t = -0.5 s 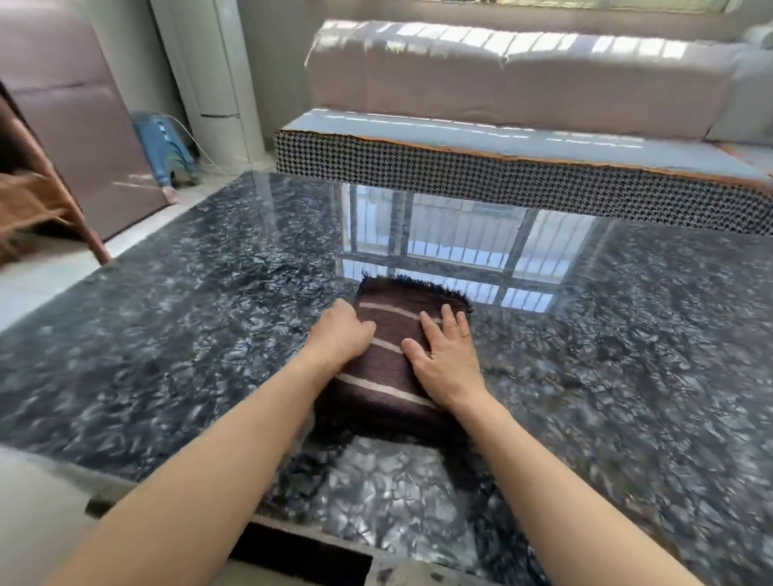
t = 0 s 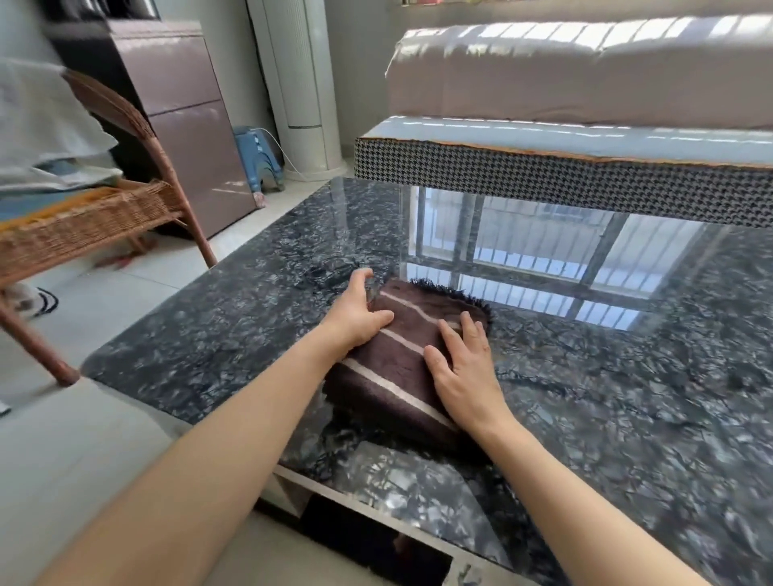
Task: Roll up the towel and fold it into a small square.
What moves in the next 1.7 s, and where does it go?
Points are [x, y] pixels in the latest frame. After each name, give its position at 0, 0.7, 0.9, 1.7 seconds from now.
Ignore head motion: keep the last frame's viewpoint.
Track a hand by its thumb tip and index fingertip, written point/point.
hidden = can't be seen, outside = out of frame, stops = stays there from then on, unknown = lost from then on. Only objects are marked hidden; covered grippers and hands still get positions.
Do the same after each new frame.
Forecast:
dark brown striped towel: [405, 362] [241, 349] [223, 343] [215, 343]
left hand: [392, 310]/[374, 272] [207, 310]/[229, 282] [188, 309]/[214, 283] [270, 321]/[272, 293]
right hand: [424, 343]/[436, 313] [258, 373]/[264, 326] [237, 368]/[246, 323] [275, 344]/[286, 309]

